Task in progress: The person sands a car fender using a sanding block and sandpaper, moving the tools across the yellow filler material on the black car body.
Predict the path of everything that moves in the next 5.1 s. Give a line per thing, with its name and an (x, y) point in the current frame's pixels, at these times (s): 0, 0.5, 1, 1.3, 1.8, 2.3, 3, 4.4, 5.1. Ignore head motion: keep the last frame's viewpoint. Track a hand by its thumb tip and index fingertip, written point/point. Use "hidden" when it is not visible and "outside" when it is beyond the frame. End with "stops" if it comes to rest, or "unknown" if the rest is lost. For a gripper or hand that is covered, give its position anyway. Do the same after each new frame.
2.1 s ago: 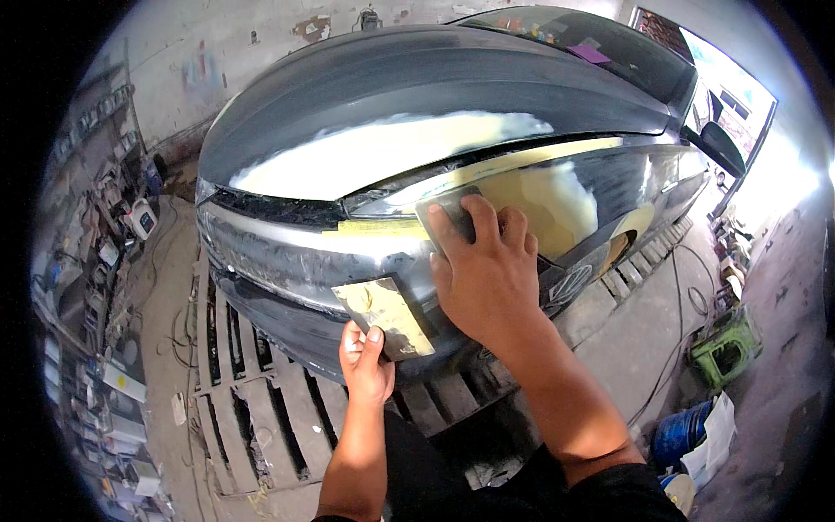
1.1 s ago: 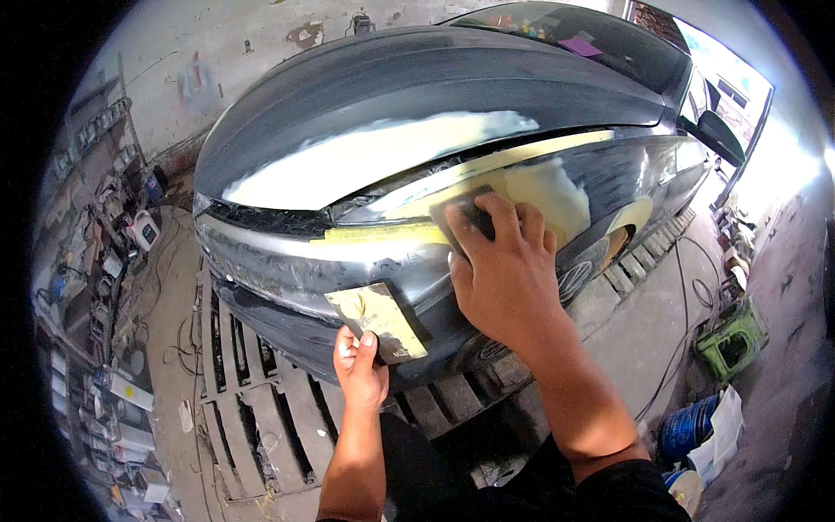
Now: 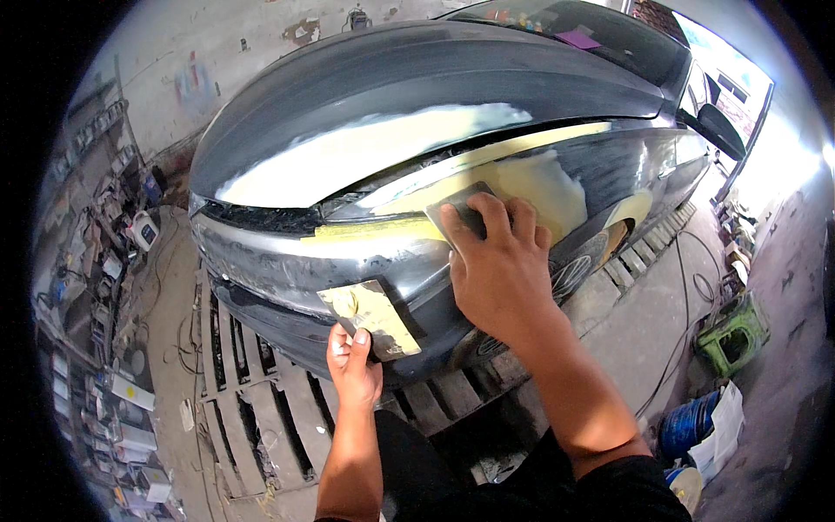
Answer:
wide metal spreader with yellow filler: (368, 321) (369, 320) (368, 319) (356, 308) (358, 323) (358, 314) (360, 314) (447, 289) (489, 282)
small dark scraper: (461, 213) (462, 221) (456, 227) (431, 353) (437, 208) (428, 207) (415, 213) (517, 297) (534, 297)
left hand: (362, 335)/(359, 316) (363, 334)/(359, 315) (361, 333)/(357, 316) (357, 337)/(353, 312) (347, 338)/(342, 321) (350, 331)/(344, 312) (352, 330)/(346, 312) (452, 323)/(425, 281) (483, 333)/(472, 281)
right hand: (462, 255)/(455, 210) (463, 264)/(454, 219) (454, 270)/(448, 222) (446, 404)/(416, 359) (441, 254)/(424, 202) (427, 258)/(415, 202) (411, 258)/(402, 207) (517, 342)/(509, 311) (535, 331)/(534, 300)

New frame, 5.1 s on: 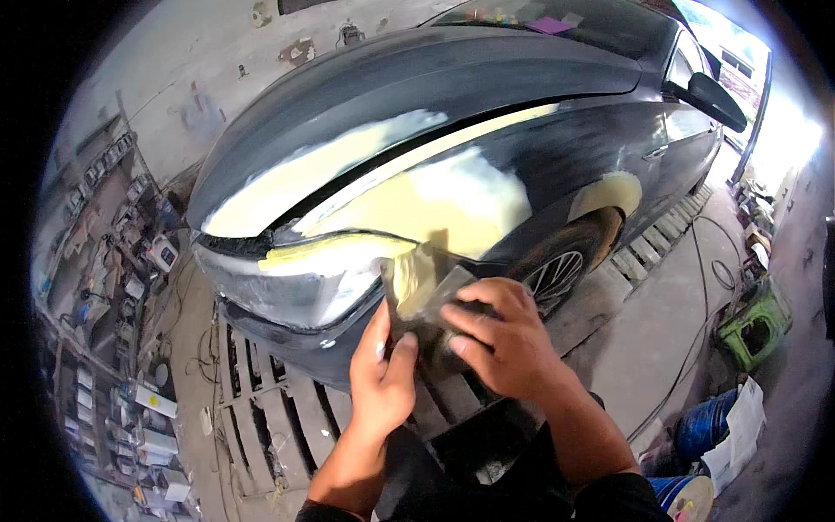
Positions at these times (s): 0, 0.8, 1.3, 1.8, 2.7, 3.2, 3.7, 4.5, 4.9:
wide metal spreader with yellow filler: (412, 290) (400, 320) stops
small dark scraper: (457, 303) (442, 179) (444, 183) (438, 180) (454, 177) (438, 196) (446, 187) (440, 208) (450, 197)
left hand: (409, 339)/(395, 290) (391, 338)/(390, 317) stops
right hand: (462, 338)/(454, 306) (439, 216)/(434, 178) (442, 215)/(437, 179) (435, 219)/(431, 182) (450, 213)/(446, 176) (438, 231)/(434, 195) (446, 227)/(443, 188) (439, 242)/(438, 205) (449, 237)/(445, 196)

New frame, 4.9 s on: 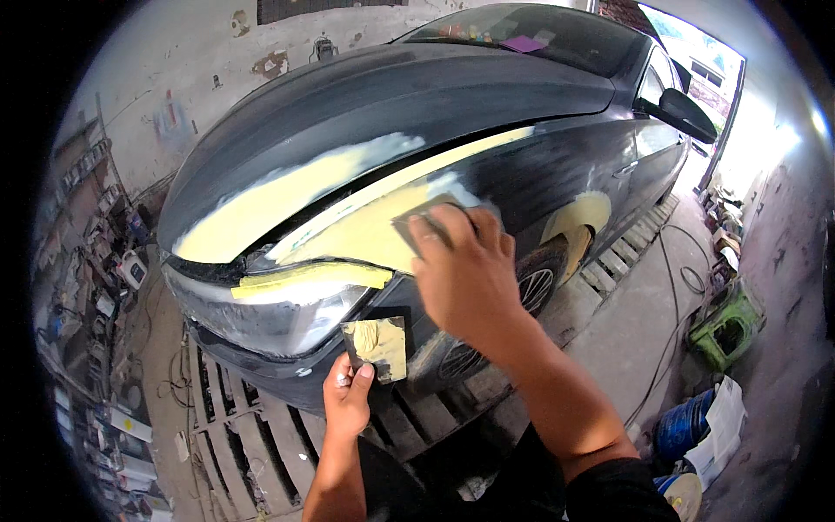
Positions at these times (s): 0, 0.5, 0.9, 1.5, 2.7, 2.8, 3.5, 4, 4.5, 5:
wide metal spreader with yellow filler: (374, 348) (375, 349) (375, 350) (375, 351) (380, 334) (371, 339) (352, 341) stops
small dark scraper: (428, 224) (457, 212) (444, 197) (453, 188) (448, 350) (444, 347) (430, 251) (412, 221) (463, 193) (482, 271)
left hand: (369, 367)/(368, 348) (369, 367)/(368, 349) (368, 368)/(367, 348) (369, 367)/(367, 348) (371, 363)/(364, 327) (361, 369)/(352, 328) (348, 361)/(340, 340) (351, 359)/(344, 337) (351, 359)/(343, 338) (345, 360)/(335, 338)
right hand: (427, 265)/(424, 223) (452, 253)/(451, 211) (439, 234)/(438, 194) (447, 229)/(447, 189) (456, 395)/(437, 363) (457, 381)/(440, 351) (429, 291)/(425, 245) (407, 254)/(411, 210) (458, 225)/(459, 186) (492, 304)/(476, 273)

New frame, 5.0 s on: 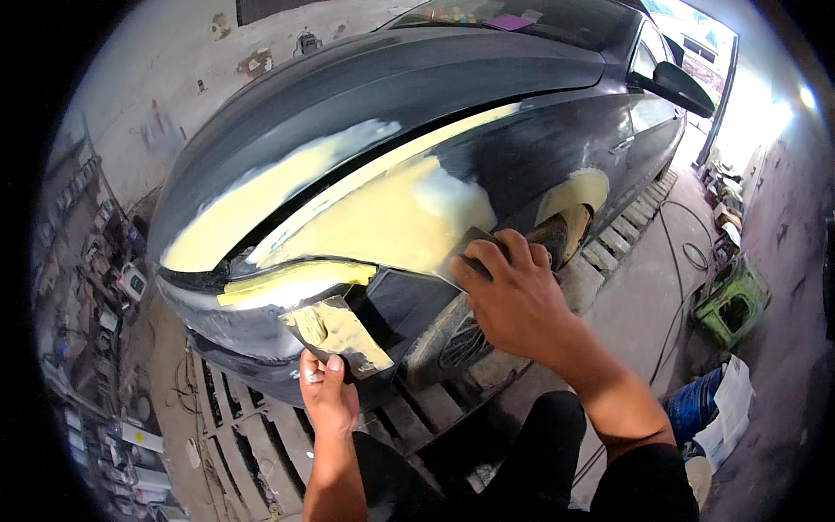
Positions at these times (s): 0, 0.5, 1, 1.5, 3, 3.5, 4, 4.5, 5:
wide metal spreader with yellow filler: (338, 338) (327, 336) (373, 325) (383, 322) (371, 328) (370, 329) (366, 329) stops
small dark scraper: (471, 260) (480, 251) (479, 300) (468, 306) (449, 165) (436, 183) (461, 221) (490, 254) (470, 165)
left hand: (335, 360)/(324, 338) (325, 359)/(312, 333) (374, 358)/(351, 318) (391, 359)/(372, 315) (368, 355)/(360, 331) (366, 353)/(360, 331) (362, 353)/(355, 331) stops
right hand: (483, 293)/(464, 262) (490, 282)/(471, 250) (491, 346)/(479, 308) (481, 360)/(466, 326) (455, 206)/(446, 166) (443, 221)/(436, 182) (474, 259)/(459, 224) (500, 293)/(485, 258) (475, 204)/(470, 163)

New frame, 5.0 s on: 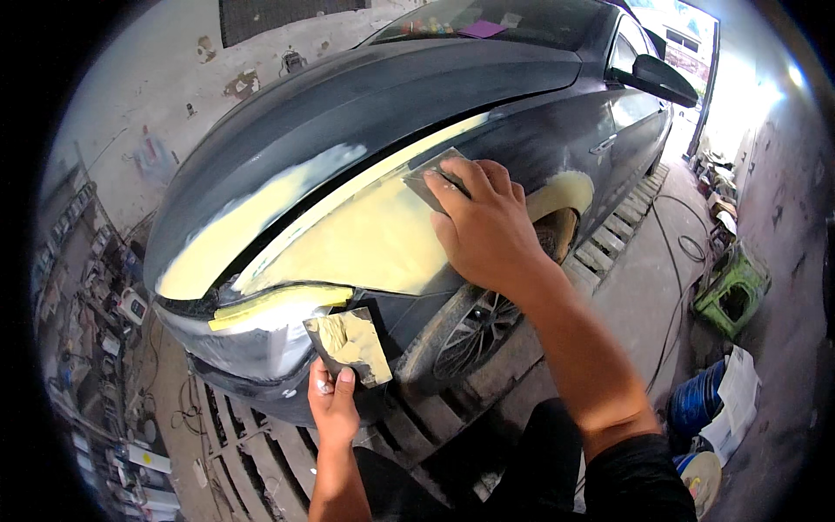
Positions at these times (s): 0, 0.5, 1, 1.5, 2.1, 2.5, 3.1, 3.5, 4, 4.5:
wide metal spreader with yellow filler: (348, 347) (351, 346) (350, 348) (349, 346) (346, 344) (363, 345) (321, 344) (321, 350) (321, 349) (352, 340)
small dark scraper: (437, 180) (426, 184) (431, 178) (439, 192) (475, 244) (483, 279) (479, 214) (430, 196) (465, 271) (453, 329)
left hand: (347, 370)/(338, 348) (349, 372)/(339, 348) (348, 372)/(341, 351) (349, 372)/(338, 348) (344, 370)/(332, 342) (361, 373)/(345, 338) (323, 372)/(306, 343) (322, 373)/(308, 349) (322, 373)/(308, 350) (357, 373)/(338, 343)
right hand: (445, 219)/(437, 178) (431, 222)/(424, 180) (435, 216)/(429, 176) (453, 221)/(442, 192) (482, 279)/(472, 244) (488, 320)/(478, 284) (475, 255)/(467, 214) (434, 230)/(425, 188) (468, 307)/(458, 271) (459, 373)/(449, 339)

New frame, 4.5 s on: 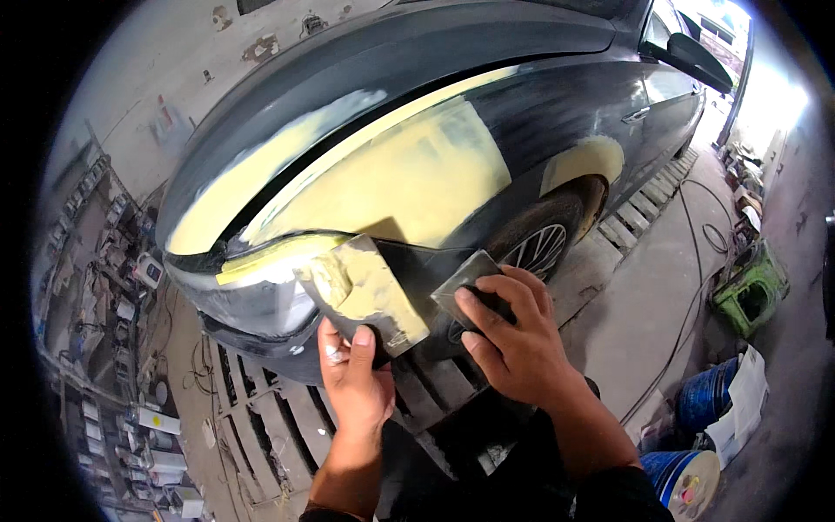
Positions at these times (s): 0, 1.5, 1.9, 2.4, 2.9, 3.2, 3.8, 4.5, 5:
wide metal spreader with yellow filler: (361, 295) (336, 309) (335, 309) (336, 310) (336, 308) (378, 320) (341, 338) (337, 342) (330, 345)
small dark scraper: (470, 288) (482, 240) (489, 231) (509, 209) (507, 228) (457, 341) (474, 234) (463, 248) (498, 226)
left hand: (365, 330)/(347, 297) (333, 332)/(320, 307) (334, 333)/(320, 309) (336, 333)/(320, 309) (339, 330)/(327, 310) (373, 359)/(364, 320) (344, 366)/(329, 339) (341, 370)/(323, 341) (334, 375)/(315, 339)
right hand: (473, 337)/(465, 299) (489, 283)/(469, 249) (498, 276)/(477, 240) (515, 251)/(495, 216) (514, 273)/(494, 237) (464, 388)/(448, 359) (460, 268)/(463, 224) (460, 282)/(462, 240) (474, 266)/(482, 225)

